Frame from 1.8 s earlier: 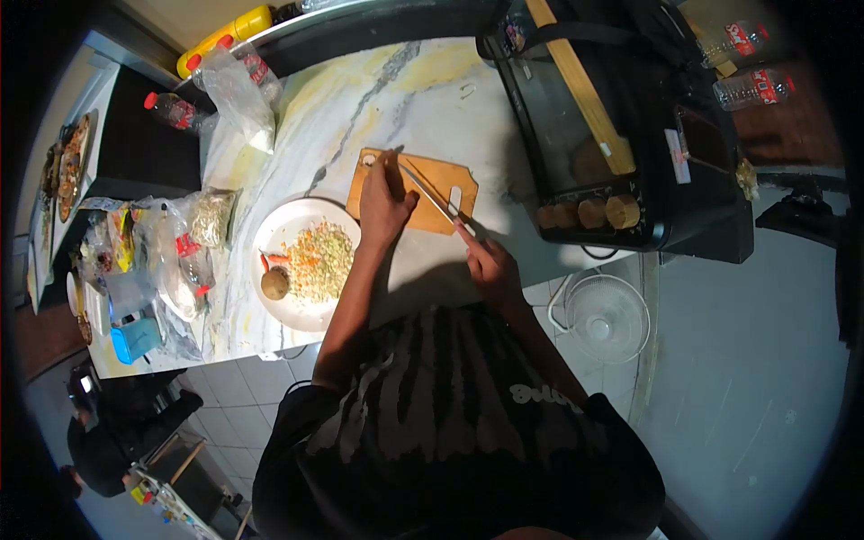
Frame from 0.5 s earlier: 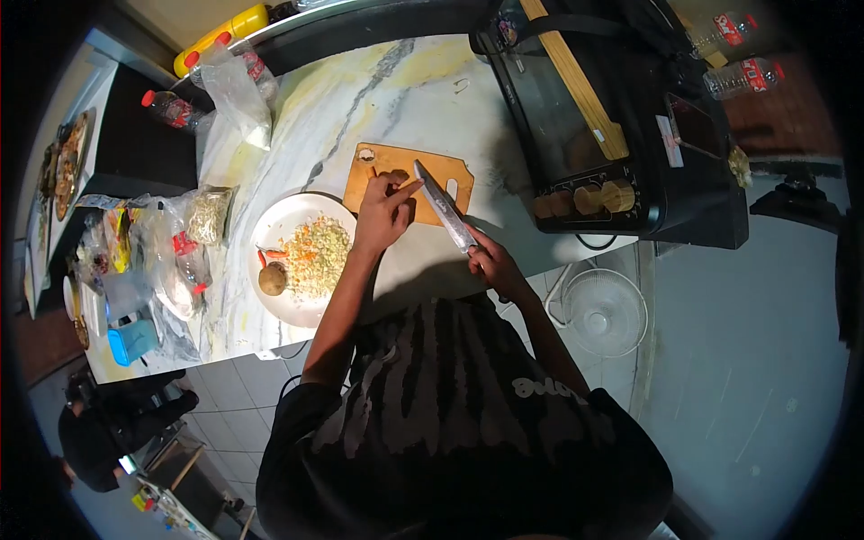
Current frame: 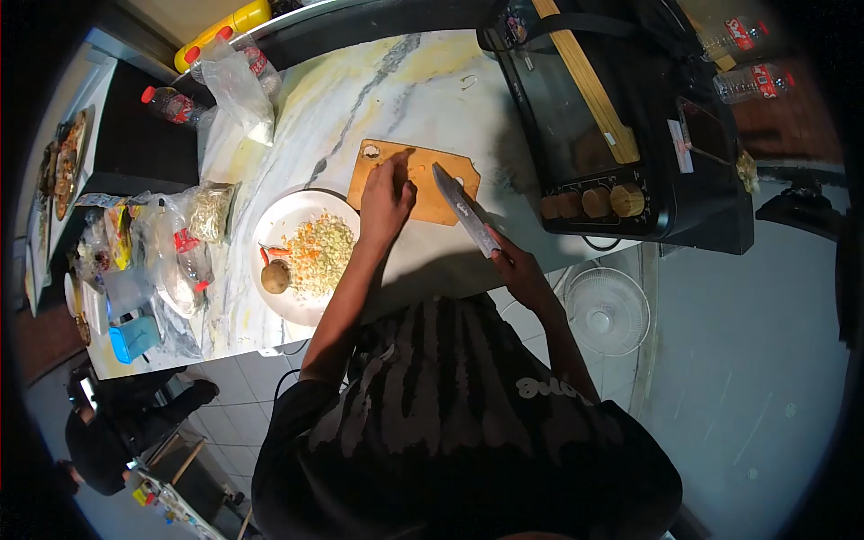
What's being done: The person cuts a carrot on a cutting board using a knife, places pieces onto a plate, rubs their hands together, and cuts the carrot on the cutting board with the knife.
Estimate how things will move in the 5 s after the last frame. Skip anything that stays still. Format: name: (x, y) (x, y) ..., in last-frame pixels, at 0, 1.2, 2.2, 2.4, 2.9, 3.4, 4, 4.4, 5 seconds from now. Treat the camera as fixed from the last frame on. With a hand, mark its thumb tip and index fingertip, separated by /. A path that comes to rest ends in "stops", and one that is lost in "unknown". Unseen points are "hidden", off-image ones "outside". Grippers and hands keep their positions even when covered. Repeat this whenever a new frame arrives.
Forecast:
kitchen knife: (470, 219) hidden (446, 222) (426, 229) (379, 265) (431, 215) (460, 228) (455, 208) (328, 242)
left hand: (405, 184)/(403, 148) (415, 180)/(415, 155) (410, 179)/(418, 160) (380, 193)/(387, 176) (333, 268)/(329, 242) (347, 220)/(341, 209) (423, 179)/(423, 170) (340, 209)/(335, 211) (305, 235)/(316, 230)

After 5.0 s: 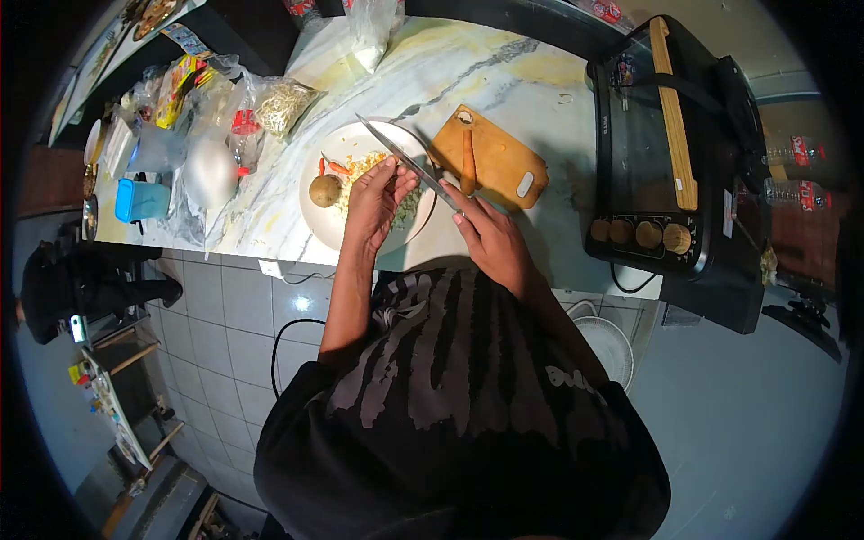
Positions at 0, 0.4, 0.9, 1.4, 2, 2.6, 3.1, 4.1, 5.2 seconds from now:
kitchen knife: (416, 167) (411, 169) (404, 166) (392, 173) (401, 191) (410, 191) (410, 212) (416, 161) (541, 191)
carrot: (468, 162) (468, 162) (468, 162) (468, 162) (468, 162) (468, 162) (468, 162) (468, 162) (468, 180)
left hand: (388, 156)/(399, 157) (388, 161)/(396, 163) (385, 162)/(392, 161) (374, 169)/(380, 168) (363, 181)/(368, 180) (351, 180)/(354, 174) (374, 184)/(363, 167) (355, 185)/(352, 180) (501, 144)/(497, 140)
right hand: (458, 214)/(446, 177) (453, 217)/(440, 179) (449, 217)/(434, 176) (447, 224)/(425, 179) (432, 220)/(425, 193) (431, 220)/(419, 218) (430, 225)/(409, 229) (432, 206)/(446, 211) (533, 230)/(540, 216)

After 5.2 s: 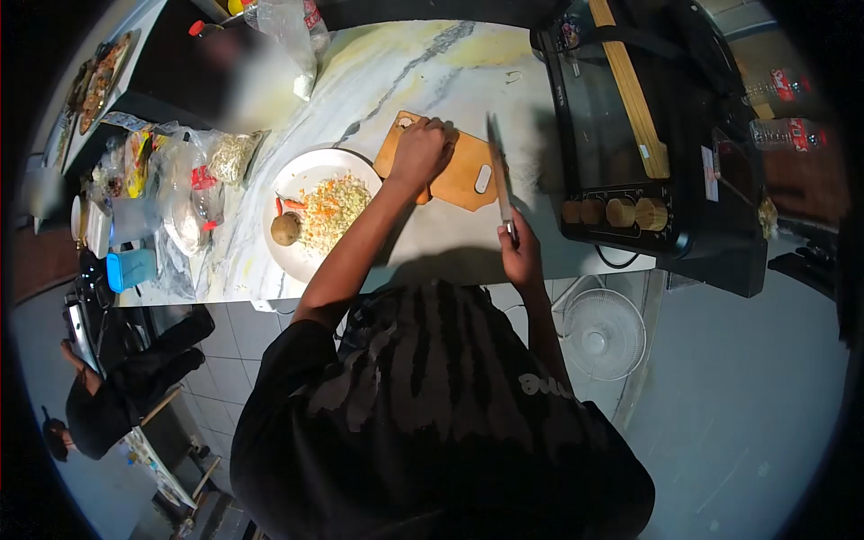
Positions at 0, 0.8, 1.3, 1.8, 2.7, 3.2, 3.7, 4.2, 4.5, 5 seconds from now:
kitchen knife: (501, 182) (468, 171) (476, 177) (471, 181) (468, 183) (463, 166) stops
right hand: (498, 226)/(505, 208) (482, 214)/(480, 192) (488, 216)/(488, 193) (486, 223)/(484, 195) (479, 224)/(478, 198) (481, 215)/(477, 188) (476, 215)/(475, 186) stops

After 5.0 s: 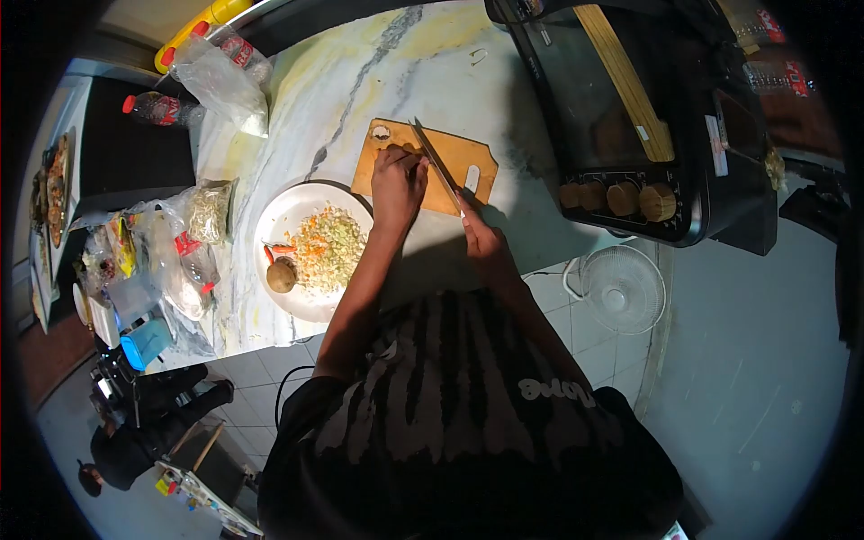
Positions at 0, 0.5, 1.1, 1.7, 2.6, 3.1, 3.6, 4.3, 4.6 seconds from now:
kitchen knife: (443, 173) (445, 172) (466, 177) (475, 188) (475, 206) (477, 198) (387, 252) (466, 185) (482, 183)
left hand: (424, 160)/(422, 153) (423, 160)/(420, 155) (428, 163)/(424, 151) (427, 159)/(424, 153) (432, 158)/(429, 156) (431, 162)/(428, 142) (394, 265)/(351, 222) (399, 171)/(367, 160) (421, 162)/(419, 152)
right hand: (465, 216)/(459, 190) (476, 216)/(463, 191) (496, 220)/(491, 193) (497, 235)/(495, 209) (499, 254)/(497, 231) (502, 243)/(503, 216) (425, 258)/(408, 244) (499, 235)/(494, 209) (507, 235)/(505, 210)

